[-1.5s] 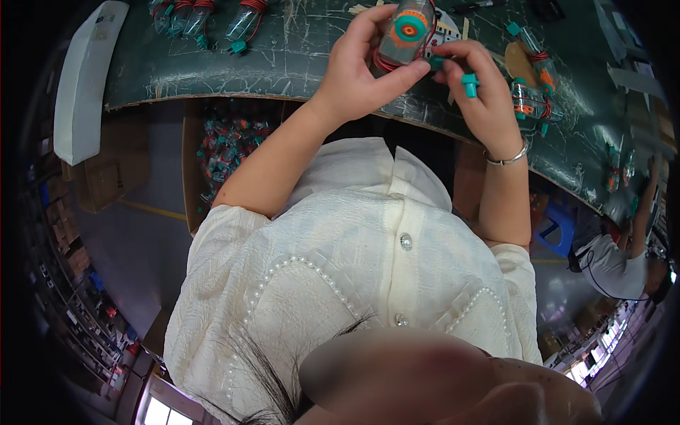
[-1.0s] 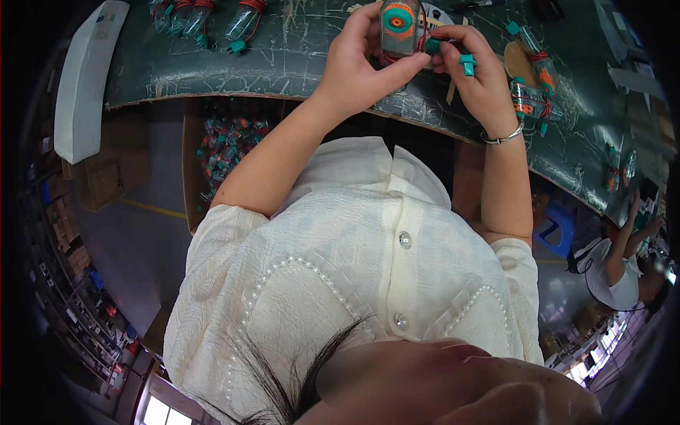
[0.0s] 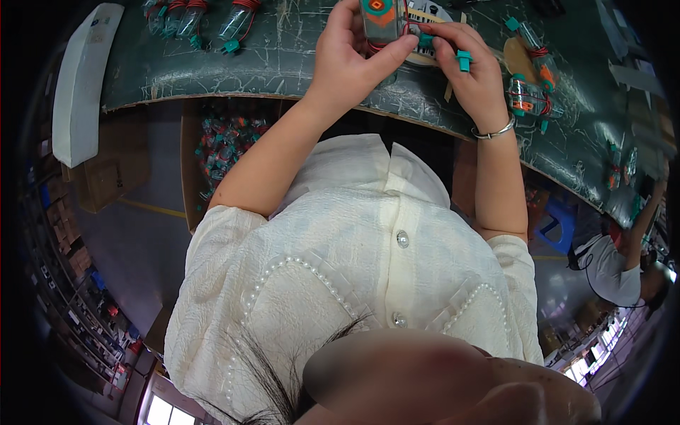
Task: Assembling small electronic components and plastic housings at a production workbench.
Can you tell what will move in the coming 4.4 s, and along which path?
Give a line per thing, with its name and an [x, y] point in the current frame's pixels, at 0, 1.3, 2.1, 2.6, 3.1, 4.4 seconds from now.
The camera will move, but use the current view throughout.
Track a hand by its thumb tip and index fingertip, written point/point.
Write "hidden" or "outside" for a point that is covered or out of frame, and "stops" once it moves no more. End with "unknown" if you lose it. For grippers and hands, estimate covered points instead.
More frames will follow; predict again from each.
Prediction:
clear hand-crank generator with teal caps and red wire: [382, 19] [396, 24] [395, 24] [401, 27] [409, 27] [415, 28]
small teal plastic crank handle: [464, 61] [466, 83] [493, 66] [447, 41] [447, 38] [461, 56]
left hand: [408, 39]/[385, 4] [419, 47]/[396, 8] [416, 50]/[385, 6] [420, 55]/[389, 7] [418, 59]/outside [408, 65]/outside
right hand: [432, 45]/[424, 27] [437, 54]/[437, 37] [482, 47]/[448, 40] [439, 57]/[446, 29] [431, 55]/[448, 31] [458, 71]/[469, 64]

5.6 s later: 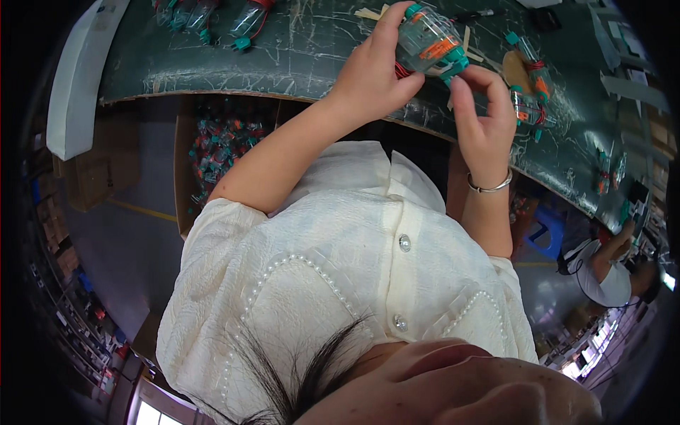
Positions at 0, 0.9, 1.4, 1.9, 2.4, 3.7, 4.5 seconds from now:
clear hand-crank generator with teal caps and red wire: [427, 40] [433, 47] [433, 46] [422, 41] [416, 39] [418, 49] [410, 43]
small teal plastic crank handle: [454, 70] [469, 75] [514, 113] [465, 105] [466, 105] [462, 104] [482, 107]
left hand: [418, 73]/[399, 0] [425, 86]/[418, 14] [422, 83]/[415, 13] [418, 75]/[398, 3] [421, 69]/[398, 6] [420, 81]/[400, 12] [419, 70]/[394, 6]
right hand: [454, 83]/[462, 74] [446, 70]/[467, 57] [499, 86]/[503, 74] [446, 87]/[447, 77] [448, 88]/[448, 78] [445, 90]/[444, 79] [463, 84]/[461, 71]

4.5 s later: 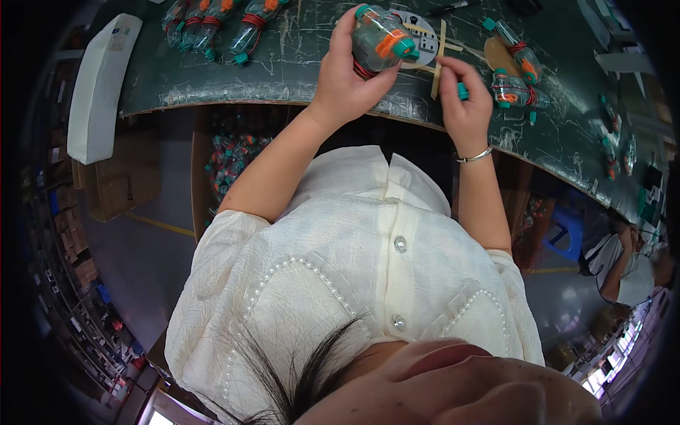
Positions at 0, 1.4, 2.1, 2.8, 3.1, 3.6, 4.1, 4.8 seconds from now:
clear hand-crank generator with teal caps and red wire: [379, 39] [267, 22] [266, 11] [249, 24] stops
clear hand-crank generator with teal caps and red wire: [520, 93] [520, 93] [520, 93] [520, 93] [517, 88] [379, 48] [364, 37] [369, 27]
small teal plastic crank handle: [463, 91] [448, 97] [432, 104] [530, 117] [509, 113] [457, 108] [424, 128] [405, 131]
left hand: [395, 64]/[358, 9] [303, 33]/[295, 16] [265, 29]/[260, 6] [373, 75]/[373, 51] [373, 76]/[376, 56] [415, 85]/[409, 57] [393, 65]/[390, 40] [387, 52]/[398, 40]
right hand: [440, 72]/[437, 60] [421, 85]/[420, 79] [410, 94]/[410, 87] [516, 108]/[528, 85] [514, 108]/[528, 89] [414, 105]/[427, 78] [408, 111]/[388, 114] [389, 87]/[353, 93]

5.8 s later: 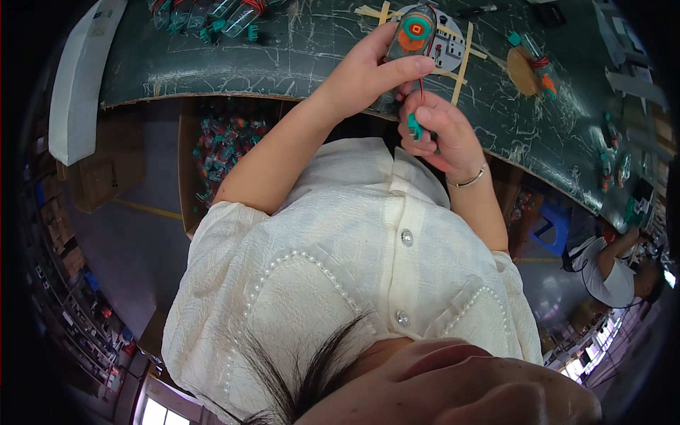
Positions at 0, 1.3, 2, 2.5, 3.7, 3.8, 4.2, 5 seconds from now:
small teal plastic crank handle: [430, 135] [456, 84] stops
left hand: [427, 63]/[425, 53] [430, 64]/[423, 37] [429, 63]/[423, 35] [431, 68]/[423, 43] [433, 71]/[423, 42] unknown
right hand: [420, 110]/[410, 113] [431, 80]/[438, 63] [431, 75]/[435, 59] [432, 78]/[434, 59] unknown

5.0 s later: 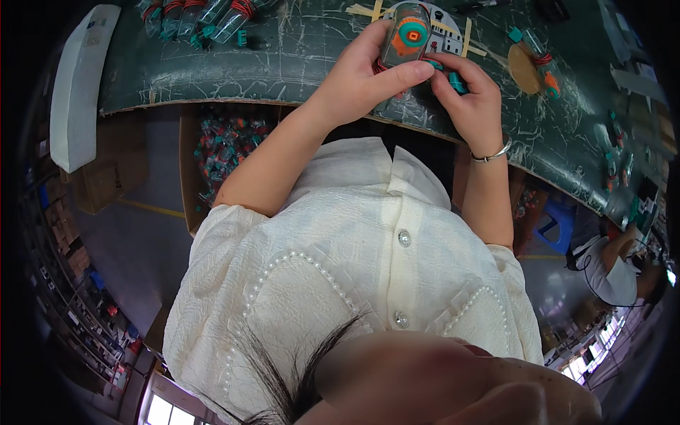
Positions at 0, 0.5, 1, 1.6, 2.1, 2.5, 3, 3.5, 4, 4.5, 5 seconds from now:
clear hand-crank generator with teal caps and red wire: [408, 37] [406, 36] [394, 31] [385, 28] [394, 32] [423, 60] [435, 60] [425, 54] [419, 53] [406, 41] outside
small teal plastic crank handle: [457, 82] [455, 82] [455, 80] [463, 69] [465, 78] [457, 102] [461, 92] [453, 90] [481, 84] [452, 61] [394, 32]
left hand: [422, 70]/[418, 40] [422, 70]/[418, 44] [412, 61]/[412, 45] [396, 45]/[405, 38] [420, 62]/[409, 34] [428, 100]/[407, 36] [427, 97]/[413, 39] [422, 86]/[403, 27] [417, 86]/[394, 29] [415, 73]/[387, 19] [426, 28]/outside
right hand: [430, 76]/[431, 57] [428, 75]/[431, 57] [428, 73]/[429, 55] [438, 57]/[439, 41] [434, 75]/[441, 51] [419, 89]/[478, 20] [421, 74]/[483, 1] [438, 113]/[452, 111] [482, 105]/[495, 93] [457, 71]/[469, 61] [413, 97]/[463, 50]

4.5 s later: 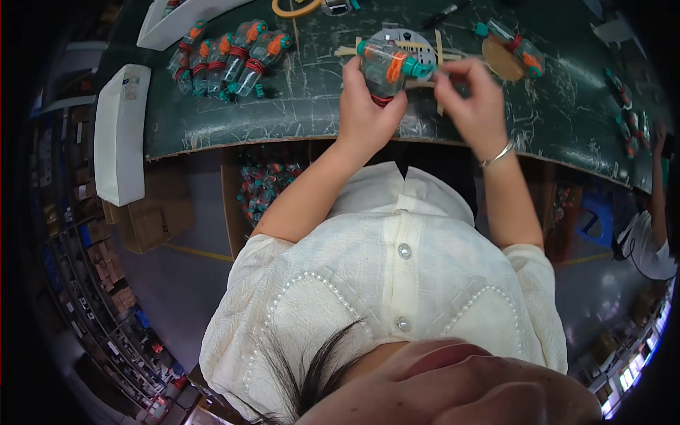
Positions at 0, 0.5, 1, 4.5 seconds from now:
clear hand-crank generator with teal caps and red wire: [385, 67] [321, 33] [398, 90] [310, 51]
small teal plastic crank handle: [427, 72] [356, 63] [423, 104] [464, 85]
left hand: [402, 92]/[367, 53] [377, 52]/[335, 25] [403, 115]/[379, 75] unknown
right hand: [434, 79]/[442, 67] [407, 113]/[433, 60] [412, 115]/[425, 109] [453, 91]/[464, 90]

